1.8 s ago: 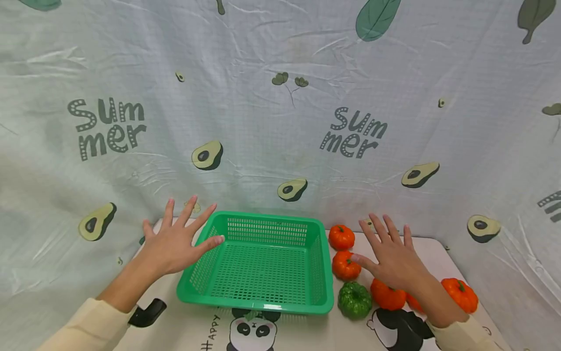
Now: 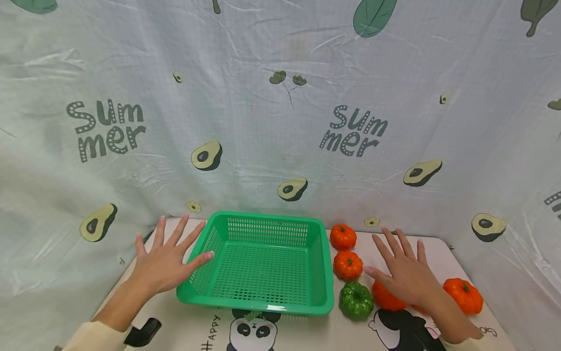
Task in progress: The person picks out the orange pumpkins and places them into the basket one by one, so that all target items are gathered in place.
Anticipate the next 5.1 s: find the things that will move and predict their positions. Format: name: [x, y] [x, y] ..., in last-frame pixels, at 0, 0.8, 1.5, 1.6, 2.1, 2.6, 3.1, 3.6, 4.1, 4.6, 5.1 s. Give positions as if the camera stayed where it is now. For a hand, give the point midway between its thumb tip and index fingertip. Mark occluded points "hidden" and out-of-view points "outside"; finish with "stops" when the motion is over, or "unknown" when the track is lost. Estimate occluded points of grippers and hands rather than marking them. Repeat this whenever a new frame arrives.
left hand: [205, 237] [202, 245] [200, 250] [200, 251] [201, 252] [201, 253] [201, 252] [193, 245] stops
right hand: [364, 253] [379, 262] [398, 264] [402, 265] [419, 268] [441, 274] [454, 283] [456, 291] [457, 294] [458, 297] [458, 292]

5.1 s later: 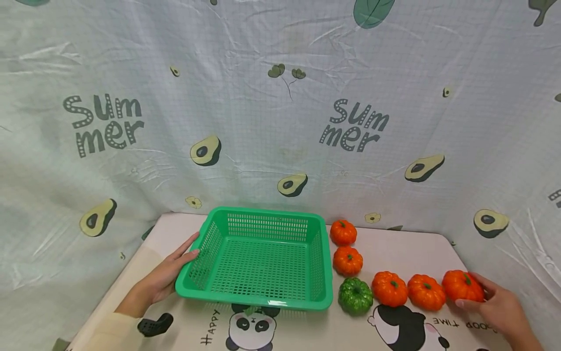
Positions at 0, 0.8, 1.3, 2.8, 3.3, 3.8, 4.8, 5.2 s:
orange pumpkin: [463, 289] [455, 277] [445, 268] [410, 255] [395, 250] [380, 244] [359, 239] [350, 238]
right hand: [459, 288] [452, 274] [442, 265] [407, 253] [392, 248] [378, 243] [359, 238] [351, 237]

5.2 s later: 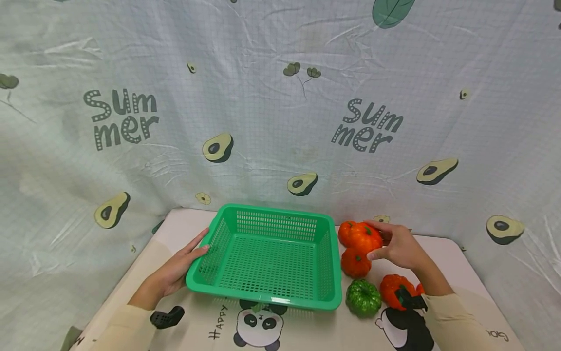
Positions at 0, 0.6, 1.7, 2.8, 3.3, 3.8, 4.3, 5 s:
orange pumpkin: [365, 239] [352, 237] [333, 237] [317, 234] [310, 234] [300, 234] [292, 233] [279, 235]
right hand: [360, 238] [347, 236] [328, 237] [313, 234] [305, 234] [295, 234] [286, 234] [273, 234]

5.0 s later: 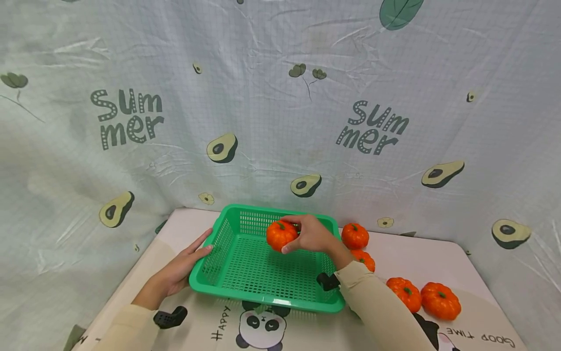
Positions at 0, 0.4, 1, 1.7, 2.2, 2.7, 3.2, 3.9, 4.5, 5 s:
orange pumpkin: [282, 236] [277, 235] [270, 235] [264, 233] [259, 233] [256, 233] [252, 233] [249, 233] stops
right hand: [276, 235] [271, 234] [265, 233] [258, 233] [254, 232] [251, 232] [248, 232] [244, 233] stops

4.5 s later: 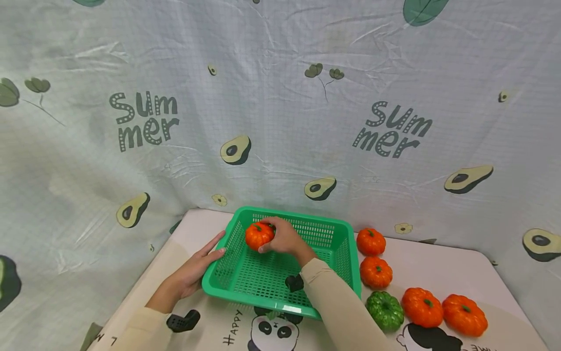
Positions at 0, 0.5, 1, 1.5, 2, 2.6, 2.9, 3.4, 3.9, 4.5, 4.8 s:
right hand: [255, 237] [255, 237] [255, 238] [256, 239] [255, 241] [254, 241] [255, 240] [259, 233] [267, 234] [288, 235] [301, 236]

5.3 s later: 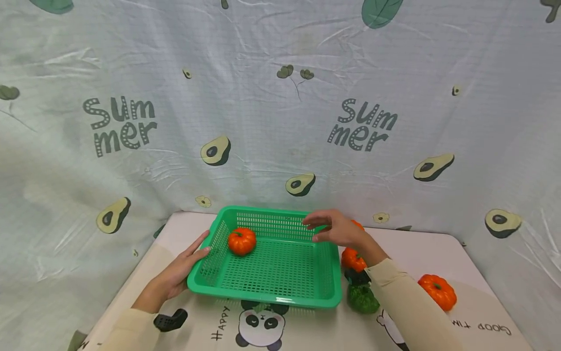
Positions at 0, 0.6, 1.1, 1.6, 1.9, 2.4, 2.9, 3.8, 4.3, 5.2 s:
orange pumpkin: [437, 292] [437, 292] [437, 292] [437, 292] [437, 292] [437, 292] [437, 292] [438, 288] [435, 283] [423, 267]
right hand: [303, 231] [333, 233] [358, 239] [386, 247] [401, 252] [422, 265] [431, 279] [429, 285] [429, 279] [417, 264]

